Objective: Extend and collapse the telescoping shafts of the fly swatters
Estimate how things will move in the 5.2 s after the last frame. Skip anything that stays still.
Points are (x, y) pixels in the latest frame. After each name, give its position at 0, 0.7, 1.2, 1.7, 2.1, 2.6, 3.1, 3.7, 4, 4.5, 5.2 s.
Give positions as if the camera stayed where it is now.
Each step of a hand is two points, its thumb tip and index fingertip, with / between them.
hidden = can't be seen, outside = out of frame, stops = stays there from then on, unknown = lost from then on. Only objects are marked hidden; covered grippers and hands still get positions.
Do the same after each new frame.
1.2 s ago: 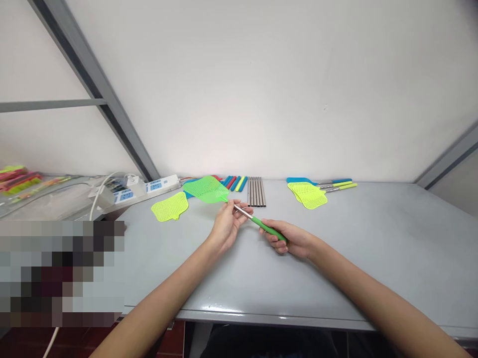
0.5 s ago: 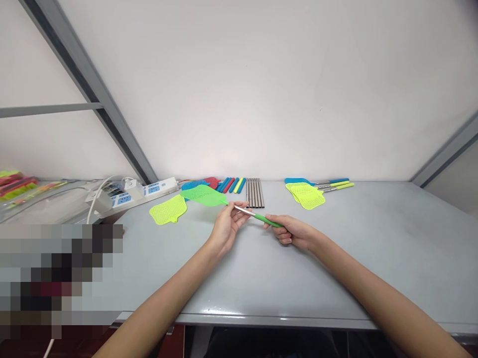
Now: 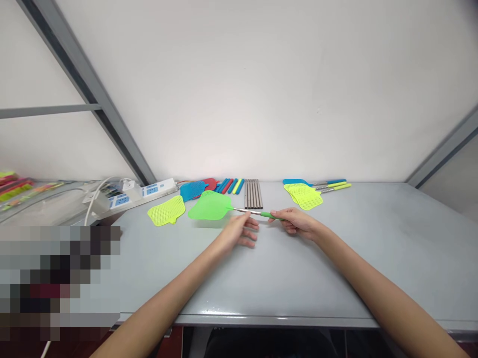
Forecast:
green telescoping fly swatter: (238, 210) (244, 226) (243, 231) (245, 239) (247, 223) (250, 239) (248, 245) (249, 234) (244, 229) (241, 232) (243, 228)
left hand: (252, 211)/(258, 222) (259, 228)/(256, 233) (256, 234)/(257, 237) (261, 240)/(262, 244) (256, 229)/(259, 234) (265, 243)/(262, 251) (265, 248)/(259, 260) (267, 238)/(260, 245) (263, 230)/(257, 238) (261, 232)/(254, 240) (263, 231)/(258, 234)
right hand: (274, 212)/(271, 222) (280, 226)/(283, 237) (273, 230)/(281, 241) (275, 234)/(283, 246) (277, 228)/(272, 243) (275, 243)/(285, 255) (270, 255)/(293, 267) (278, 239)/(278, 253) (281, 231)/(278, 244) (273, 234)/(272, 245) (276, 230)/(273, 240)

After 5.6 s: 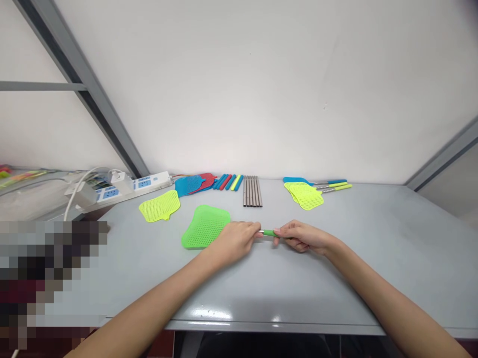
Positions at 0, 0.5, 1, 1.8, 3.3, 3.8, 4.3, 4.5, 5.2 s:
green telescoping fly swatter: (243, 230) (241, 236) (241, 241) (242, 238) (246, 241) (247, 244) (247, 246) (246, 237) (246, 236)
left hand: (262, 233)/(256, 238) (261, 235)/(253, 245) (261, 234)/(255, 247) (262, 234)/(255, 245) (268, 243)/(259, 249) (271, 247)/(261, 252) (269, 249)/(260, 252) (268, 241)/(259, 246) (267, 240)/(261, 244)
right hand: (277, 230)/(275, 245) (272, 240)/(274, 250) (270, 242)/(280, 253) (268, 241)/(272, 250) (283, 236)/(285, 247) (283, 240)/(283, 249) (282, 241)/(281, 249) (281, 237)/(280, 246) (278, 228)/(274, 239)

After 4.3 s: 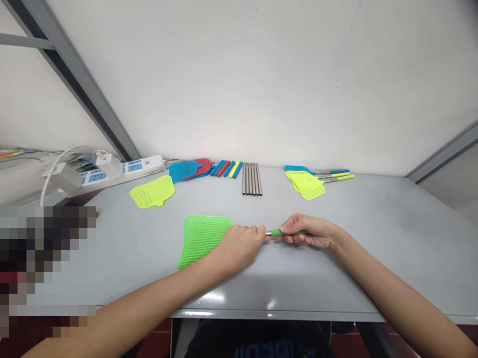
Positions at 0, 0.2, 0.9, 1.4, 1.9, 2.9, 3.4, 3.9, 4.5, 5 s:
green telescoping fly swatter: (244, 236) (244, 226) (244, 226) (245, 225) (246, 225) (247, 222) (249, 215) (252, 206) (258, 195) (250, 201)
left hand: (268, 239)/(258, 242) (267, 232)/(257, 236) (266, 230)/(259, 234) (266, 228)/(259, 235) (268, 228)/(262, 235) (268, 226)/(264, 231) (275, 235)/(285, 214) (276, 236)/(288, 218) (271, 219)/(275, 214) (241, 198)/(249, 194)
right hand: (282, 232)/(280, 239) (281, 227)/(279, 236) (278, 219)/(273, 230) (280, 216)/(270, 226) (281, 213)/(272, 224) (283, 212)/(273, 221) (285, 207)/(279, 216) (289, 203)/(280, 212) (295, 195)/(286, 203) (293, 198)/(282, 208)

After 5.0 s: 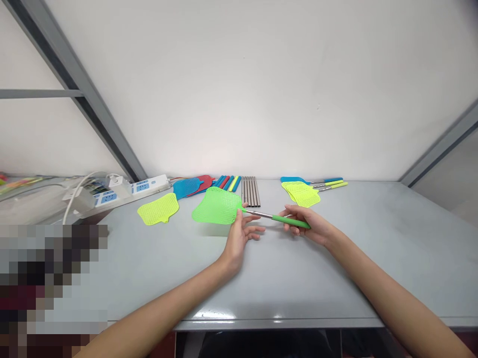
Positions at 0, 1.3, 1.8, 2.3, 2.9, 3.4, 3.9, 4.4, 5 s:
green telescoping fly swatter: (249, 212) (247, 218) (250, 214) (251, 211) (251, 213) (248, 213) (248, 214) (260, 229) (262, 230)
left hand: (241, 210)/(249, 206) (247, 212)/(254, 210) (254, 215)/(260, 205) (258, 215)/(262, 208) (259, 215)/(263, 210) (246, 208)/(249, 225) (246, 210)/(248, 228) unknown
right hand: (288, 206)/(279, 217) (286, 210)/(281, 221) (287, 209)/(289, 220) (287, 210)/(291, 220) (290, 205)/(287, 218) (297, 199)/(289, 212) (294, 203)/(282, 201) (275, 225)/(276, 244) (272, 224)/(270, 251)

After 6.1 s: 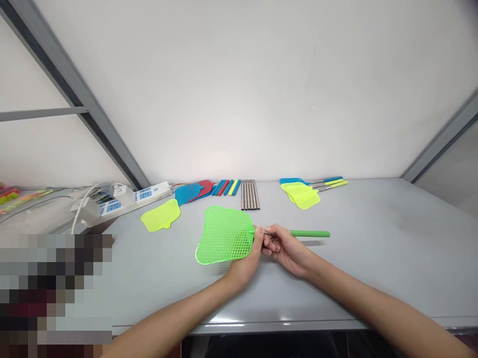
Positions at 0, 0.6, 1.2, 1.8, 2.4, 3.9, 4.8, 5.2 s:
right hand: (266, 229)/(269, 243) (267, 226)/(270, 242) (270, 224)/(278, 238) (271, 227)/(269, 243) (271, 227)/(281, 244) stops

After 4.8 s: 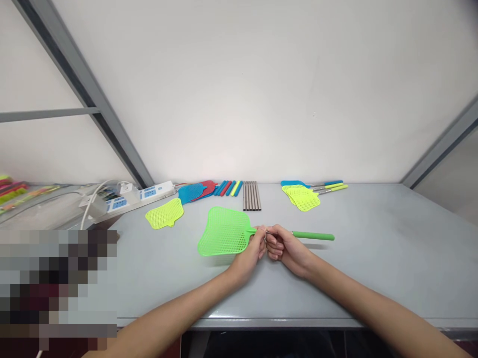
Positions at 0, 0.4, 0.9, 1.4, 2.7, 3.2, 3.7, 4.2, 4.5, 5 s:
left hand: (263, 226)/(270, 244) (264, 226)/(267, 244) (262, 225)/(258, 246) (265, 225)/(270, 242) (260, 224)/(256, 247) (259, 223)/(253, 245) (254, 220)/(252, 241) (267, 225)/(268, 240) (267, 224)/(266, 243) (264, 226)/(269, 246)

